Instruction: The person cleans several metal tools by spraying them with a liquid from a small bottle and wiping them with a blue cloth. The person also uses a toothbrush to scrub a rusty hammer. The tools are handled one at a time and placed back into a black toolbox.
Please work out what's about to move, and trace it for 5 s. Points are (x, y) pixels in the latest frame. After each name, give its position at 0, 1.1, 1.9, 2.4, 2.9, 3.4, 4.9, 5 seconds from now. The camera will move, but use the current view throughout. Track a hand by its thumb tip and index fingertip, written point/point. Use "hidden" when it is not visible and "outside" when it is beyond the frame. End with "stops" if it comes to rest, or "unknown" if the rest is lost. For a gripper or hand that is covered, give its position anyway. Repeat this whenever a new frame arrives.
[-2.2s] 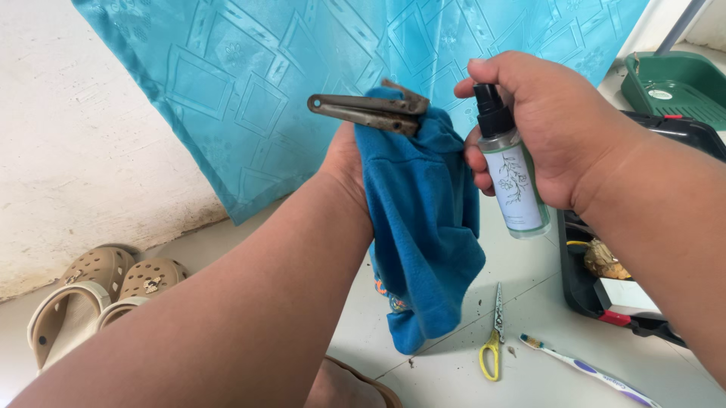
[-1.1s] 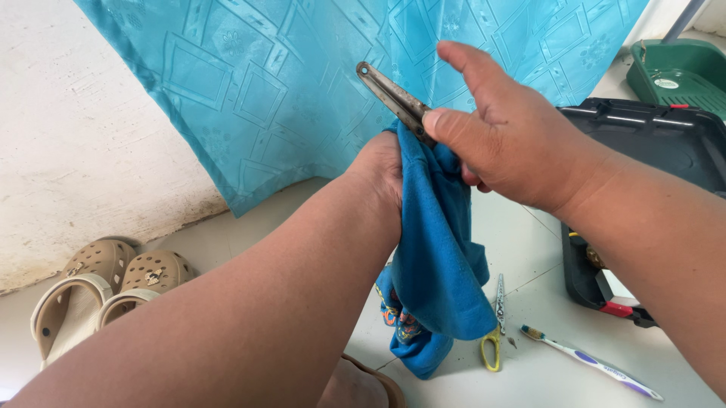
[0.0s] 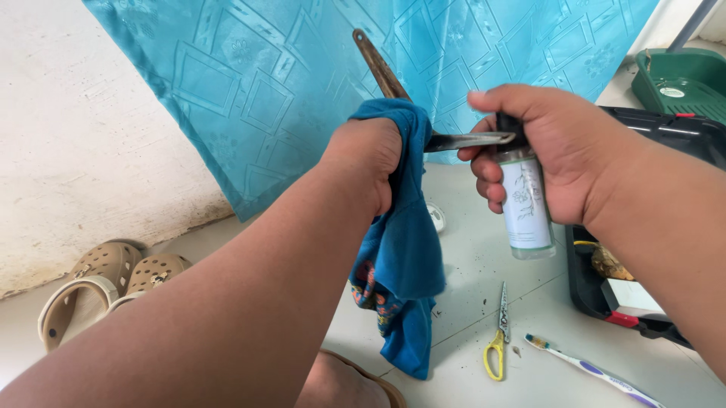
blue printed cloth: (399, 238) (388, 164) (419, 168) (407, 162) (372, 141) (384, 141) (449, 159) (432, 152)
small spray bottle: (523, 195) (501, 192) (512, 192) (532, 137) (592, 100) (553, 138) (583, 83) (583, 86)
metal L-shaped brackets: (431, 130) (441, 54) (480, 33) (491, 74) (542, 95) (529, 127) (548, 60) (536, 62)
left hand: (406, 129)/(407, 138) (312, 44)/(381, 49) (419, 64)/(434, 80) (392, 47)/(432, 62) (291, 0)/outside (326, 2)/(401, 8) (426, 149)/(450, 164) (408, 127)/(436, 141)
right hand: (478, 96)/(484, 134) (496, 90)/(492, 116) (475, 111)/(457, 124) (545, 56)/(538, 68) (600, 6)/(582, 22) (545, 45)/(522, 69) outside outside

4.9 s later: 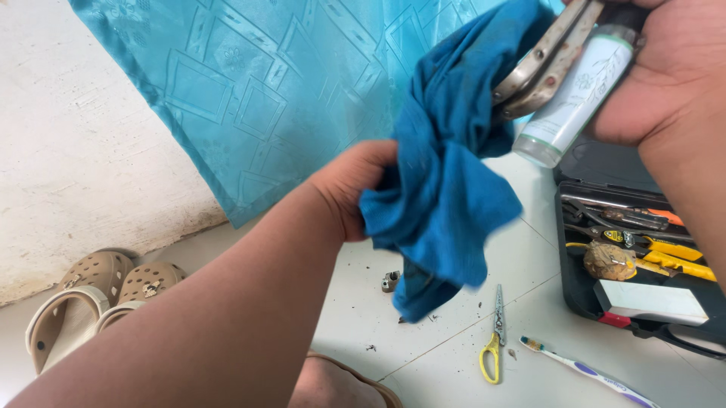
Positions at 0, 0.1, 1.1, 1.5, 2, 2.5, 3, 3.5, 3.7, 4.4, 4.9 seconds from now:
blue printed cloth: (448, 164) (430, 158) (466, 150) (473, 175) (456, 162) (451, 181) (442, 182) (539, 235) (566, 241) (567, 271) (542, 252)
small spray bottle: (579, 91) (579, 93) (581, 91) (561, 119) (537, 160) (519, 152) (566, 147) (636, 223) (662, 259) (721, 334) outside
metal L-shaped brackets: (544, 68) (532, 69) (560, 52) (552, 65) (449, 45) (482, 68) (544, 86) (659, 157) (698, 182) (699, 281) (687, 292)
left hand: (425, 154)/(449, 169) (407, 133)/(434, 147) (477, 108)/(452, 73) (496, 128)/(499, 110) (443, 97)/(451, 98) (470, 124)/(460, 122) (462, 128)/(440, 124) (576, 191)/(547, 183) (600, 202)/(563, 190) (593, 250)/(559, 236) (566, 220)/(536, 210)
right hand: outside outside (623, 14)/(586, 13) (578, 8)/(549, 31) (526, 44)/(493, 84) (488, 73)/(490, 74) (555, 66)/(554, 70) (633, 163)/(641, 154) (653, 203)/(671, 182) (718, 309)/(717, 301) (701, 303)/(715, 304)

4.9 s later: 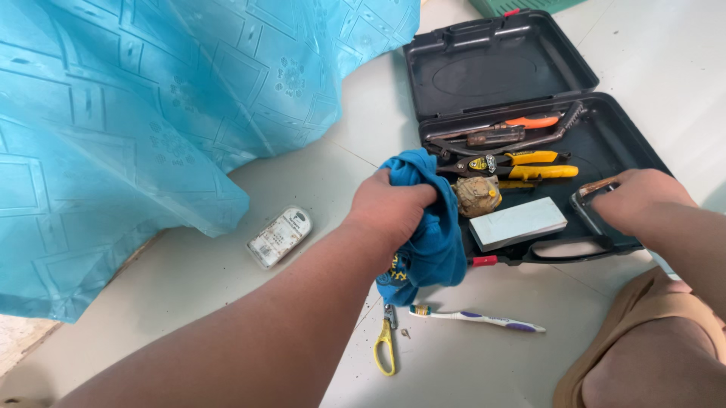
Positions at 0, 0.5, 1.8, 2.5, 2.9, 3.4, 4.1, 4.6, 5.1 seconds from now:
blue printed cloth: (425, 232) (405, 210) outside outside (667, 6) (630, 29) (628, 40) (620, 51) outside
small spray bottle: (666, 265) (573, 218) outside outside outside outside outside outside outside
metal L-shaped brackets: (590, 198) hidden (588, 245) stops
left hand: (435, 190)/(409, 180) (410, 157)/(391, 147) outside unknown
right hand: (605, 205)/(617, 200) (511, 160)/(511, 159) outside outside outside outside outside outside outside

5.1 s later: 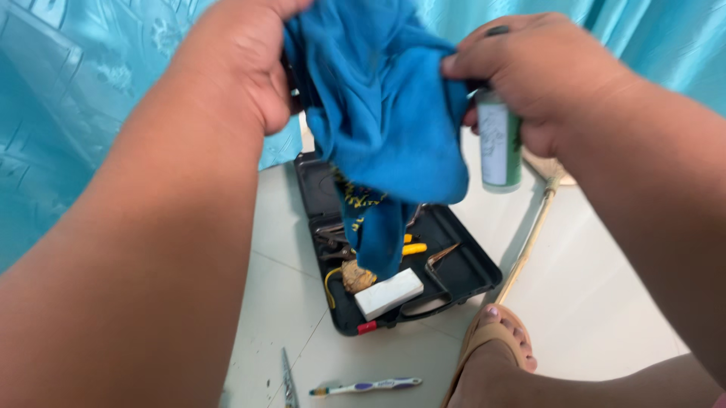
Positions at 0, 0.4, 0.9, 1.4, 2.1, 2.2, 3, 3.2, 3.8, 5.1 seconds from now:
blue printed cloth: (380, 125) (352, 142) (306, 175) (260, 186) (217, 212) (197, 204) (5, 325) outside outside outside
small spray bottle: (497, 134) (473, 143) (384, 183) (366, 121) (301, 207) (316, 240) (345, 323) (345, 332) (341, 315) (306, 350)
rusty hammer head: hidden hidden hidden (210, 402) (210, 402) (210, 402) (210, 402) (210, 402) (210, 402) (217, 373)
left hand: outside (258, 25)/(290, 38) (250, 44)/(294, 52) (113, 95)/(167, 100) (133, 175)/(196, 166) (107, 186)/(174, 169) outside outside outside (232, 384)/(233, 394)
right hand: (445, 64)/(446, 65) (458, 55)/(453, 60) (333, 54)/(332, 90) (347, 4)/(348, 21) (278, 98)/(265, 126) (288, 145)/(278, 164) (326, 273)/(326, 283) (329, 281)/(329, 290) (338, 285)/(339, 288) (267, 331)/(278, 298)

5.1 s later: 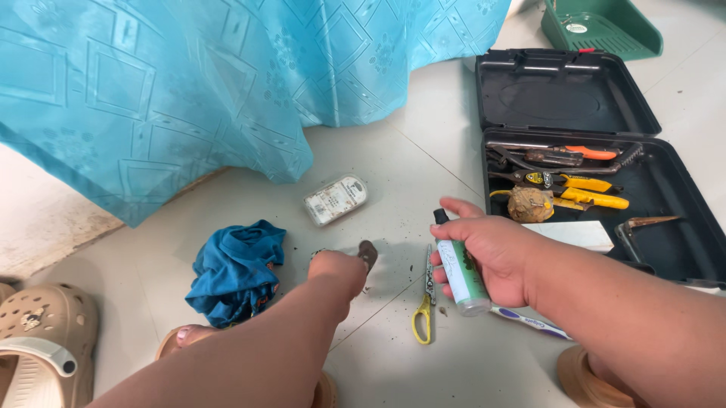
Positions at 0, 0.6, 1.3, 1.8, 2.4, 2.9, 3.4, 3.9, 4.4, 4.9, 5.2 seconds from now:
blue printed cloth: (236, 272) (236, 272) (236, 272) (243, 259) (231, 215) (390, 158) (435, 163) (415, 162) (429, 188) stops
small spray bottle: (459, 265) (475, 265) (470, 274) (469, 275) (464, 257) (496, 123) (563, 95) (564, 91) (560, 100) (558, 88) (558, 88)
rusty hammer head: (365, 255) (365, 261) (363, 283) (361, 329) stops
left hand: (357, 273)/(353, 283) (353, 278)/(351, 277) (344, 326)/(356, 320) (246, 276)/(247, 236) (174, 114)/(194, 125) outside outside outside (469, 8)/(488, 27) outside/(514, 5) (484, 11)/(489, 28)
right hand: (433, 232)/(438, 209) (437, 234)/(444, 239) (437, 245)/(441, 250) (437, 243)/(439, 253) (428, 221)/(432, 233) (456, 74)/(466, 62) (553, 1)/(542, 3) outside (517, 3)/outside (540, 3)/outside (539, 4)/outside

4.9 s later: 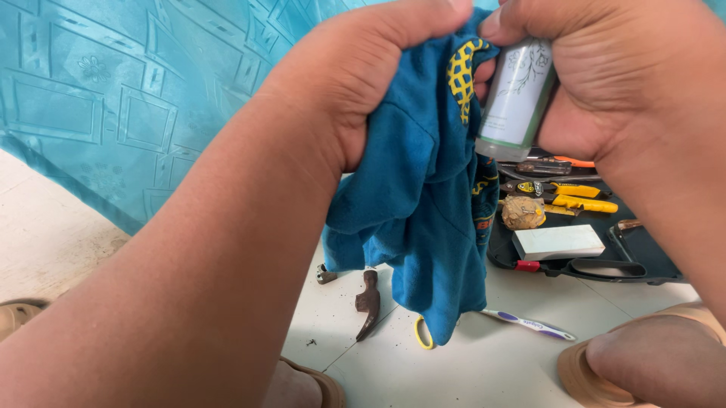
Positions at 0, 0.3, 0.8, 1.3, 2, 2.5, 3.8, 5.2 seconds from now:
blue printed cloth: (420, 176) (418, 178) (418, 174) (414, 170) (401, 150) (362, 147) (380, 131) (355, 121)
small spray bottle: (517, 93) (517, 93) (518, 88) (520, 87) (526, 77) (489, 142) (561, 81) (495, 164)
left hand: (456, 4)/(475, 30) (449, 37)/(457, 48) (446, 33)/(457, 45) (429, 16)/(444, 28) outside outside outside (223, 10)/outside
right hand: (493, 28)/outside (493, 28)/outside (500, 24)/outside (490, 20)/outside (500, 5)/outside (448, 115)/(447, 103) (577, 3)/outside (450, 133)/(441, 118)

